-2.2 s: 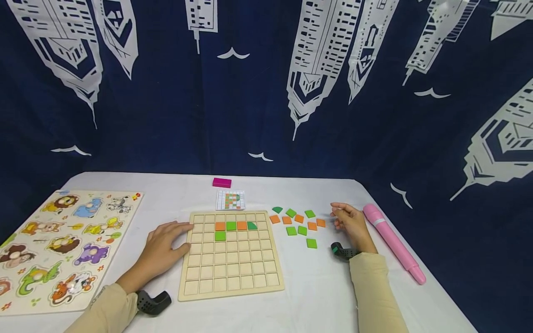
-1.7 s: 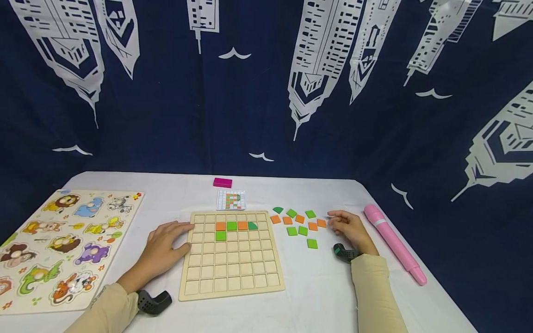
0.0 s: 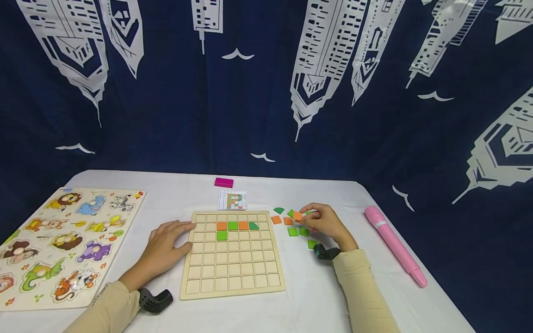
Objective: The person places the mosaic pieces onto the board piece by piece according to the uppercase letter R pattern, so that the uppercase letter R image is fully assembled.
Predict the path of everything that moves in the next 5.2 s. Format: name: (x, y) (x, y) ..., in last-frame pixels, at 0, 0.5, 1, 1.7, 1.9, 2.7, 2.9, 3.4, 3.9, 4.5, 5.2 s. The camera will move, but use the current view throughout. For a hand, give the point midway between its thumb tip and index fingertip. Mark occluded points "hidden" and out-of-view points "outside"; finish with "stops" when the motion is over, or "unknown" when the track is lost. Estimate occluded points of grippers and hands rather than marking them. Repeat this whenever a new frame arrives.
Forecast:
orange square tile: (297, 216) (277, 221) (257, 227) (236, 236) (232, 238) (223, 245) stops
right hand: (307, 218) (287, 222) (267, 228) (246, 236) (243, 239) (234, 246) (232, 247) (234, 247) (256, 234) (296, 230) (315, 231)

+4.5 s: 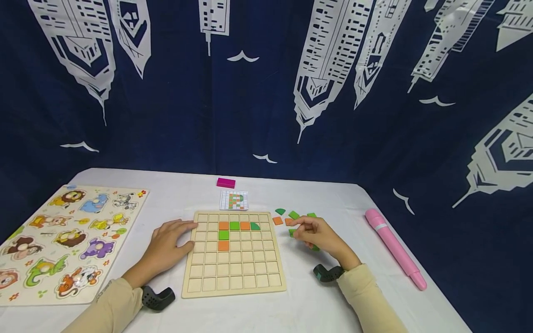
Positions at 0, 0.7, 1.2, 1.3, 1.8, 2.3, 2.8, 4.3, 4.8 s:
light green square tile: (315, 248) (315, 248) (315, 248) (315, 248) (315, 247) (315, 245) (306, 241) (242, 244) (236, 245)
right hand: (297, 231) (317, 233) (327, 240) (327, 242) (325, 249) (325, 247) (316, 245) (253, 244) (247, 246)

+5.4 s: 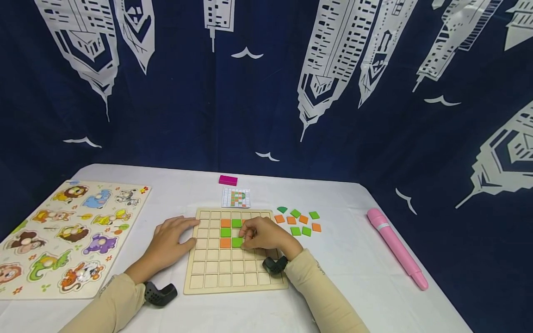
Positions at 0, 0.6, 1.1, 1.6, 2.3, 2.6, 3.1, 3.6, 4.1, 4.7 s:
orange square tile: (316, 227) (316, 227) (316, 227) (316, 227) (316, 227) (316, 227) (317, 227) (316, 224) (300, 221) (278, 226)
right hand: (248, 244) (265, 233) (295, 218) (326, 211) (328, 219) (326, 226) (326, 230) (325, 226) (310, 223) (288, 228)

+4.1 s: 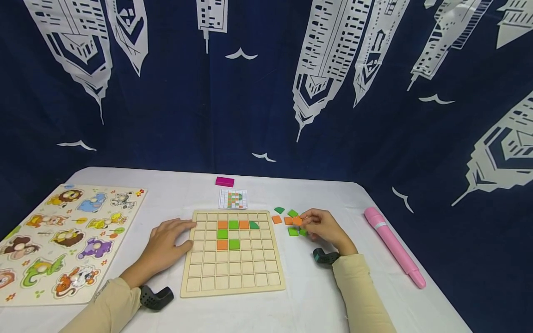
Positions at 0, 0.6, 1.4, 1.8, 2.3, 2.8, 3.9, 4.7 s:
orange square tile: (297, 221) (275, 226) (252, 241) (246, 243) stops
right hand: (307, 223) (285, 228) (262, 242) (258, 244) (257, 245) (265, 228) (286, 209) (291, 209)

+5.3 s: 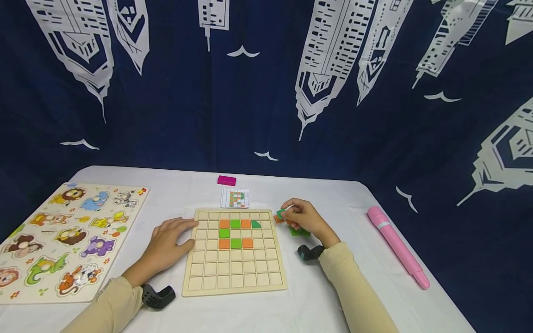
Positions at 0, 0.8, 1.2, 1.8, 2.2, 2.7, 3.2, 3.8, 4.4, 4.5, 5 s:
dark green quarter-circle tile: (281, 214) (263, 233) (260, 241) stops
right hand: (287, 213) (271, 233) (268, 239) (265, 241) (265, 240) (267, 240) (272, 230) (306, 219) (316, 230) stops

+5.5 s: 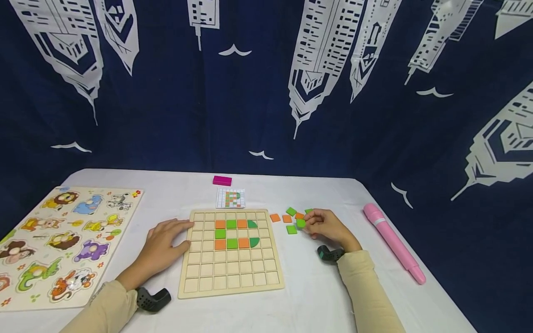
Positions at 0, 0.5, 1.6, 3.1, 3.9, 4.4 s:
light green square tile: (301, 224) (284, 224) (255, 232) stops
right hand: (310, 226) (294, 226) (264, 233) (298, 222) (302, 231) (302, 232)

